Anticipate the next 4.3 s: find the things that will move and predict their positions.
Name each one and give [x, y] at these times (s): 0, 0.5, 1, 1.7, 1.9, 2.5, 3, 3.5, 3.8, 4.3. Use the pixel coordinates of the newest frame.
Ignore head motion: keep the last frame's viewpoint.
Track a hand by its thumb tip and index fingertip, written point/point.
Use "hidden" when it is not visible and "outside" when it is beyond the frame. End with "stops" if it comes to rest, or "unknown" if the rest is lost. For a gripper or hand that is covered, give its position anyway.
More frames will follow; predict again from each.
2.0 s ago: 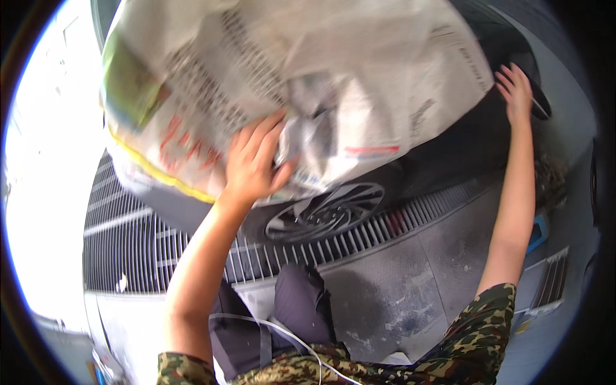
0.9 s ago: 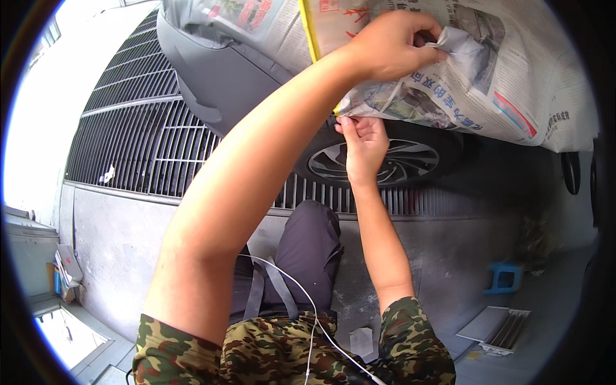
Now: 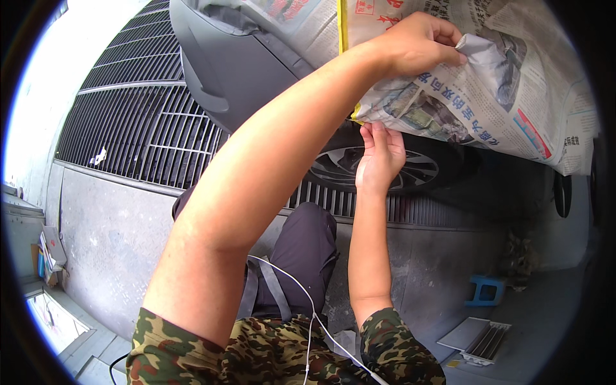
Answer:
newspaper masking sheet with yellow tape: [472, 77] [472, 72] [453, 71] [430, 2] outside outside outside [479, 5] outside outside
left hand: [462, 63]/[459, 60] [465, 47]/[466, 47] [443, 34]/[444, 30] [402, 3]/outside outside outside outside outside outside outside
right hand: [377, 124]/[378, 119] [377, 115]/[378, 113] [391, 126]/[393, 124] [376, 91]/[379, 86] [376, 84]/[380, 83] [420, 81]/[432, 73] [429, 90]/[441, 83] [495, 90]/[486, 75] [476, 45]/[492, 47] [430, 29]/[476, 34]

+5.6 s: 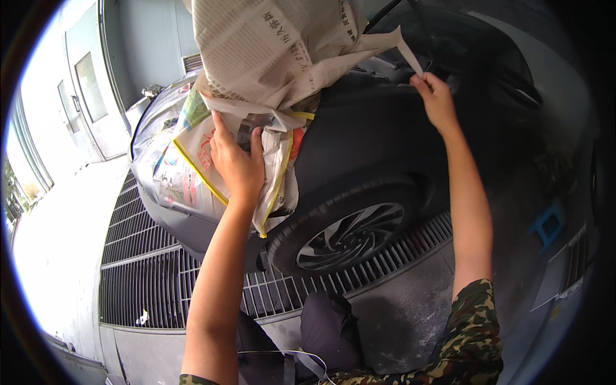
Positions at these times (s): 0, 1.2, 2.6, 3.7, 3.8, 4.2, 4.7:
newspaper masking sheet with yellow tape: [260, 91] [266, 87] [287, 118] [257, 118] [256, 120] [258, 113] [253, 115]
left hand: [257, 131]/[213, 112] [259, 130]/[216, 112] [221, 278]/[221, 268] [238, 326]/[239, 324] [239, 325]/[240, 324] [233, 326]/[234, 324] [232, 323]/[233, 321]
right hand: [411, 78]/[410, 84] [317, 88]/[319, 81] [275, 224]/[269, 225] [266, 197]/[270, 193] [266, 193]/[267, 191] [271, 173]/[270, 172] [267, 171]/[263, 168]

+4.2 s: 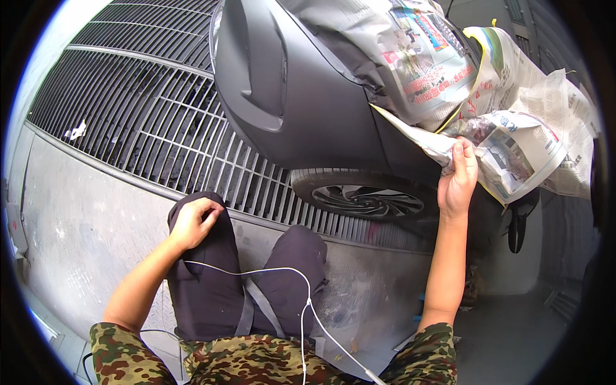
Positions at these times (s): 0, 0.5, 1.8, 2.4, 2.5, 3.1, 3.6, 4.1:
newspaper masking sheet with yellow tape: [510, 130] [516, 136] [491, 139] [480, 145] [482, 144] [484, 164] [458, 138] [481, 116]
left hand: [218, 213]/[218, 210] [211, 206]/[213, 203] [328, 198]/[345, 167] [358, 210]/[380, 191] [360, 204]/[382, 185] [371, 145]/[373, 128] [361, 124]/[364, 118] [353, 116]/[355, 110]
right hand: [459, 144]/[455, 141] [469, 148]/[465, 140] [482, 150]/[479, 141] [483, 136]/[481, 123] [479, 128]/[477, 115] [461, 111]/[455, 103] [491, 184]/[503, 179] [472, 158]/[484, 157]

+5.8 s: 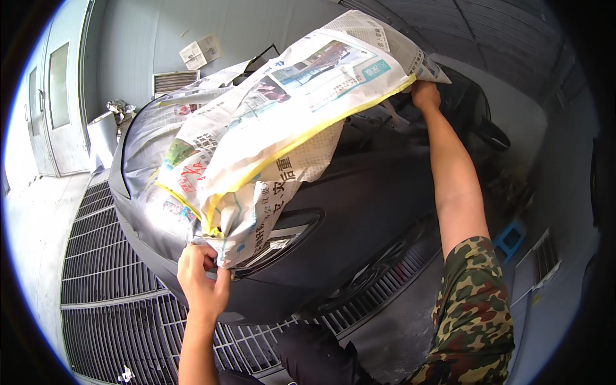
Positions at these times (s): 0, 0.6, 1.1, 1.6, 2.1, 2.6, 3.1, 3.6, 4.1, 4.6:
newspaper masking sheet with yellow tape: [289, 120] [286, 131] [298, 115] [297, 99] [299, 109] [293, 111] [293, 109] [297, 103] [296, 104] [292, 108]
left hand: [223, 262]/[212, 260] [227, 259]/[217, 256] [211, 269]/[201, 261] [231, 382]/[228, 381] [233, 381]/[231, 381] [232, 381]/[231, 381] [233, 381]/[232, 381] [235, 381]/[234, 380] outside [212, 381]/[210, 378]
right hand: [412, 79]/[418, 82] [382, 105]/[387, 102] [248, 273]/[227, 271] [246, 258]/[242, 257] [229, 263]/[227, 258] [213, 259]/[214, 256] [201, 251]/[203, 246] [193, 223]/[200, 219] [190, 186]/[193, 187] [185, 189]/[191, 190]

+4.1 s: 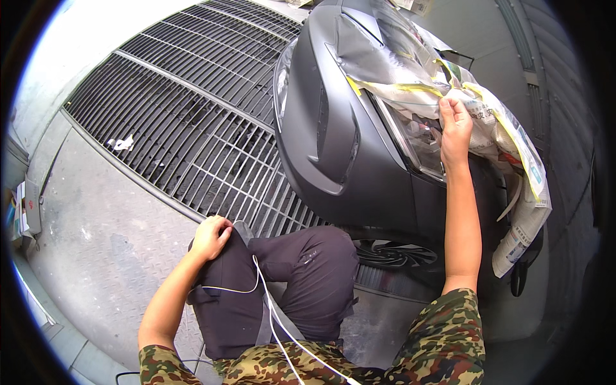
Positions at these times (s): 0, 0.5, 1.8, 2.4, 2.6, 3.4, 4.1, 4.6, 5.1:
newspaper masking sheet with yellow tape: [486, 125] [483, 125] [476, 173] [462, 99] [459, 99] [454, 113] [462, 107] stops
left hand: [230, 230]/[229, 228] [233, 215]/[234, 211] [405, 143]/[409, 106] [409, 122]/[409, 97] [315, 119]/[326, 109] [196, 152]/[198, 152] [203, 154]/[203, 153] stops
right hand: [442, 98]/[437, 99] [440, 96]/[438, 99] [522, 206]/[524, 208] [497, 155]/[495, 159] [401, 179]/[401, 181] [361, 107]/[365, 112] [366, 109]/[367, 116] [369, 110]/[371, 114] [367, 108]/[372, 108]

